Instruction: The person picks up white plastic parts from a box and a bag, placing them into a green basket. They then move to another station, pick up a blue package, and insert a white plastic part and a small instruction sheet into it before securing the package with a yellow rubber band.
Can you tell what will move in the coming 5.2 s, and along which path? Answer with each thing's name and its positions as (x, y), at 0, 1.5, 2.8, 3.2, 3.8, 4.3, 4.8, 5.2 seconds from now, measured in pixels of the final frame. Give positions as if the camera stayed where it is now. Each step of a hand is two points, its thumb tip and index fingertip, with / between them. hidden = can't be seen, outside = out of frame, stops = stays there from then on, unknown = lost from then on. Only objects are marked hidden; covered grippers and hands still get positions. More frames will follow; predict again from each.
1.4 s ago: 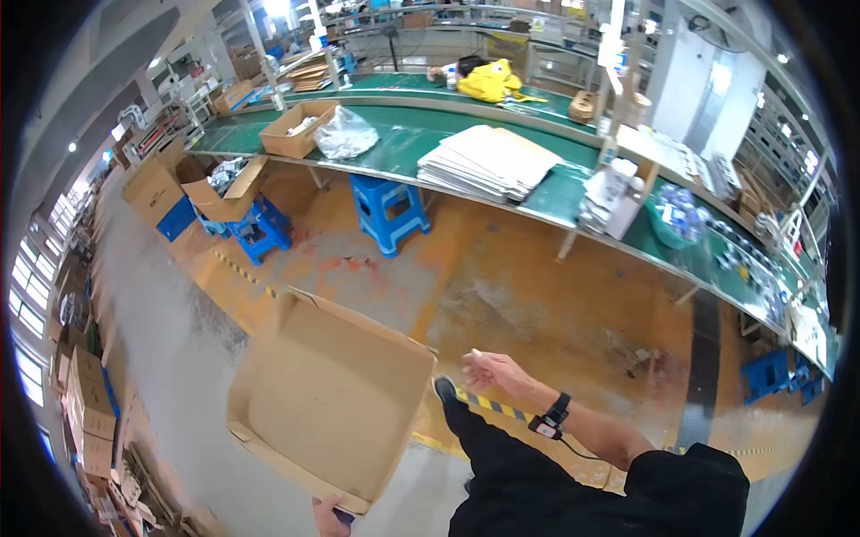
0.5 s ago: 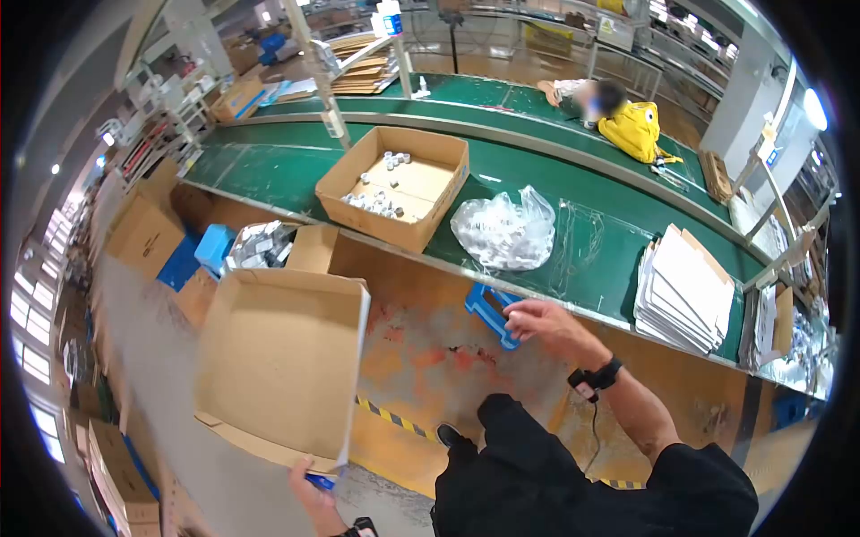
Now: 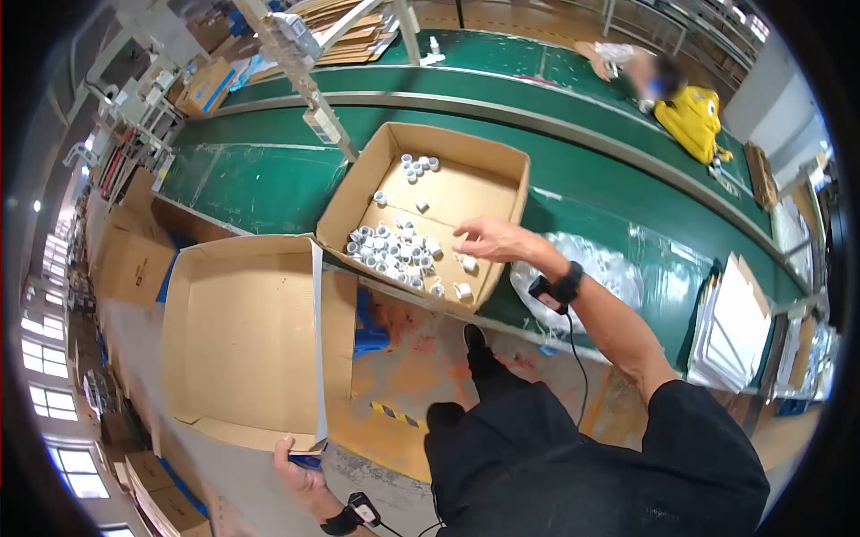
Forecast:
shallow cardboard tray: (246, 340) (298, 199) stops
blue blister package: (306, 460) (281, 264) (327, 266) stops
handful of white hooked sockets: (383, 250) (376, 243) (296, 206) (298, 228) stops
left hand: (288, 439)/(285, 424) (283, 235)/(287, 243) (335, 259)/(328, 247) (331, 258)/(327, 248) (338, 257)/(333, 246) stops
right hand: (457, 250)/(458, 236) (376, 261)/(372, 223) (291, 210)/(296, 198) (295, 223)/(297, 203) (437, 226)/(451, 202) (425, 237)/(413, 218) (401, 203)/(396, 191) (415, 178)/(413, 182)

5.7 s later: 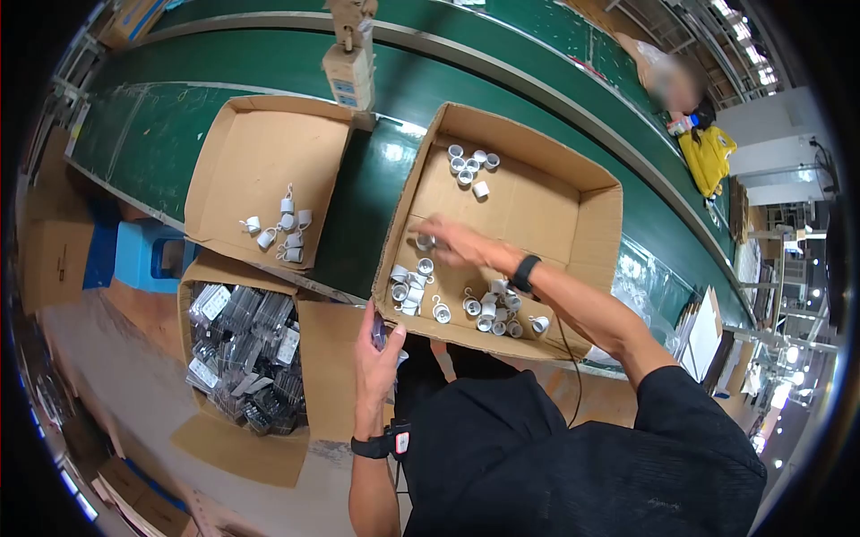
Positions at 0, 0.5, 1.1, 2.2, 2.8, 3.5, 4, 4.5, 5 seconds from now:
large cardboard box: (500, 232) (504, 233) (504, 232) (496, 239) (496, 238) (491, 235) (506, 231) (513, 238) (517, 241)
handful of white hooked sockets: (410, 286) (409, 283) (409, 281) (401, 285) (404, 221) (302, 181) stops
right hand: (430, 259)/(411, 233) (427, 309)/(396, 285) (430, 301)/(406, 280) (420, 309)/(392, 294) (394, 259)/(383, 209) (387, 171)/(392, 163) (490, 255)/(477, 236) (506, 326)/(472, 300) (500, 323)/(465, 312)

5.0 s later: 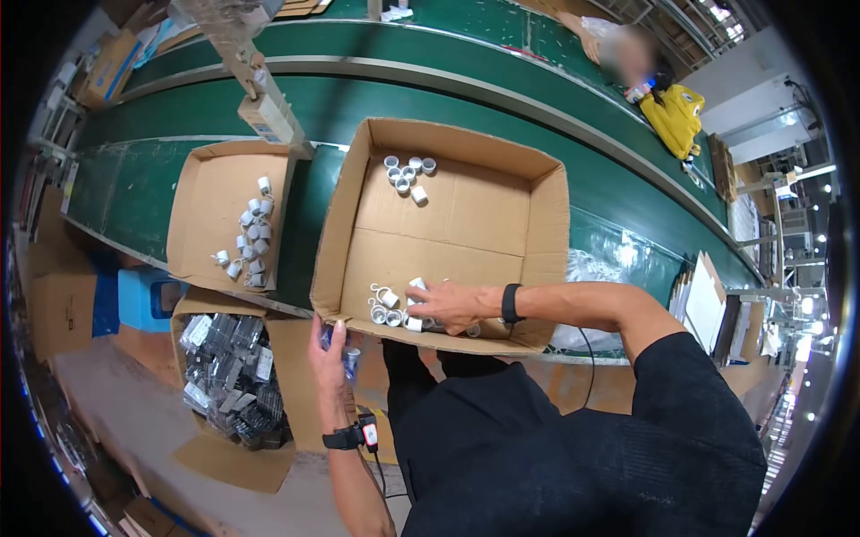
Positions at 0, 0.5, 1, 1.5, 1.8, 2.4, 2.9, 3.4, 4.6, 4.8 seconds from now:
handful of white hooked sockets: (423, 309) (410, 306) (408, 278) (237, 232) (215, 233) hidden hidden hidden hidden hidden
handful of white hooked sockets: hidden hidden (489, 310) (489, 310) (489, 310) (479, 322) (447, 323) (494, 329) (358, 304) (359, 302)
left hand: (341, 324)/(330, 308) (340, 326)/(332, 309) (341, 328)/(329, 312) (342, 332)/(329, 315) (335, 330)/(326, 313) (336, 326)/(329, 312) (336, 326)/(334, 312) (317, 327)/(329, 310) (293, 342)/(318, 319) (295, 336)/(320, 314)
right hand: (449, 321)/(410, 314) (437, 328)/(404, 320) (416, 305)/(393, 275) (228, 234)/(242, 210) (266, 201)/(271, 200) (497, 328)/(484, 312) (459, 329)/(440, 319) (507, 334)/(486, 331) (372, 319)/(343, 301) (373, 317)/(345, 300)

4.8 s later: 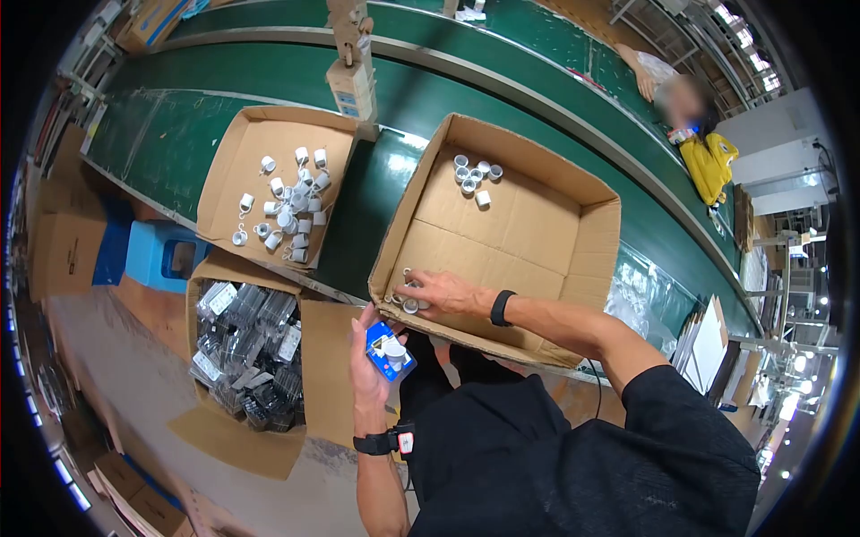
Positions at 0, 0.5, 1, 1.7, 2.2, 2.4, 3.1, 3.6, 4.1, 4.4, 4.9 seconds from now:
blue blister package: (387, 350) (376, 358) (325, 385) (385, 352) (403, 351) (402, 350) (405, 362) (406, 364) (399, 360) (385, 355) (414, 378)
cluster of white plastic caps: (476, 176) (476, 176) (476, 176) (468, 174) (451, 170) (444, 166) (459, 186) (443, 164) (448, 160) (473, 201) (615, 373)
handful of white hooked sockets: (408, 295) (424, 239) (290, 187) hidden hidden hidden hidden hidden hidden hidden hidden
left hand: (350, 322)/(375, 302) (335, 332)/(359, 313) (287, 371)/(305, 346) (370, 306)/(372, 291) (397, 321)/(388, 306) (398, 321)/(390, 307) (393, 325)/(391, 312) (393, 324)/(390, 306) (387, 322)/(390, 308) (381, 322)/(380, 309) (404, 343)/(407, 349)
right hand: (422, 312)/(397, 291) (418, 262)/(408, 221) (287, 184)/(303, 165) (453, 185)/(479, 151) (440, 177)/(455, 146) (438, 177)/(449, 146) (456, 193)/(464, 174) (439, 176)/(447, 155) (444, 166)/(454, 154) (486, 206)/(485, 190) (638, 359)/(621, 348)

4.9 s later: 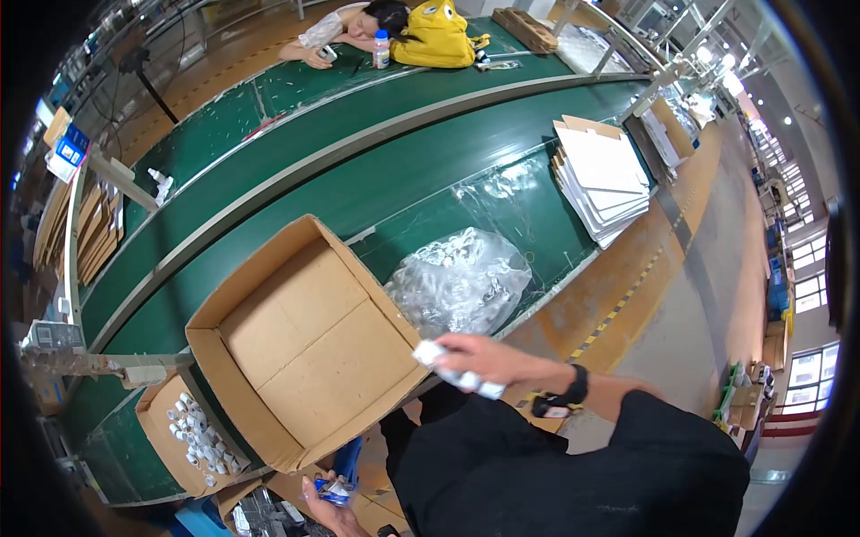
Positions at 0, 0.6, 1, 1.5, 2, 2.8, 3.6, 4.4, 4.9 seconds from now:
large cardboard box: (304, 342) (310, 347) (289, 370) (372, 455) (426, 521) outside outside outside (660, 325)
clear plastic bag of white parts: (460, 281) (460, 281) (454, 300) (452, 295) (457, 299) (481, 320) (419, 340) (332, 365) (292, 374)
blue blister package: (332, 490) (355, 448) (351, 471) (469, 530) (528, 536) (530, 535) (551, 535) outside (598, 448)
cluster of white plastic caps: (454, 368) (505, 292) (445, 330) hidden hidden hidden hidden hidden hidden
left hand: (299, 480)/(312, 477) (325, 432)/(337, 422) (329, 464)/(329, 444) (441, 535)/(432, 522) outside outside outside outside (592, 436)/(592, 435)
right hand: (435, 361)/(425, 353) (500, 271)/(491, 271) (443, 338)/(440, 319) (432, 337)/(419, 331) (431, 348)/(407, 328) (509, 300)/(514, 257) (340, 329)/(341, 330) (427, 449)/(404, 423) (681, 375)/(677, 367)

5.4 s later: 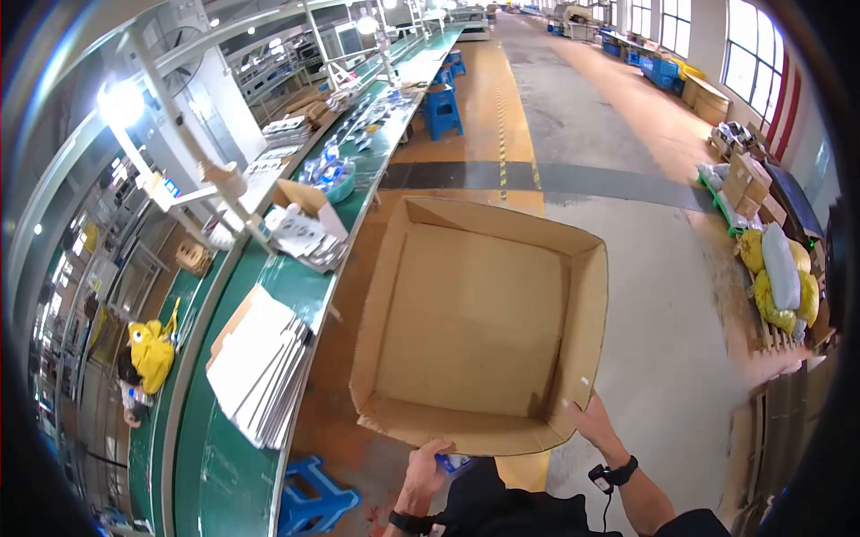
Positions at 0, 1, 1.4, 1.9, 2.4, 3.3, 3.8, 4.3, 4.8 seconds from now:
large cardboard box: (480, 325) (467, 129) (445, 127) (416, 120) (395, 122) (358, 121) (351, 153) (348, 153) (342, 127)
blue blister package: (453, 463) (443, 135) (433, 99) (407, 104) (407, 104) hidden hidden hidden hidden
green plastic basket: (329, 180) (329, 180) (329, 180) (329, 180) (331, 181) (322, 142) (318, 140) (307, 132) (331, 138)
pile of blue blister packages: (327, 169) (327, 169) (327, 169) (327, 169) (325, 183) (321, 163) (347, 166) (350, 178) (350, 178)
left hand: (444, 441)/(451, 435) (435, 130)/(438, 136) (414, 101)/(430, 102) (395, 105)/(394, 112) (346, 178)/(346, 185) (344, 139)/(331, 146) (335, 144)/(316, 136) (322, 133)/(309, 128) (369, 134)/(364, 141)
right hand: (566, 401)/(569, 383) (527, 137)/(524, 139) (504, 122)/(501, 125) (473, 107)/(472, 109) (449, 101)/(447, 104) (396, 108)/(391, 111) (386, 134)/(382, 139) (382, 134)/(380, 137) (373, 116)/(366, 120)

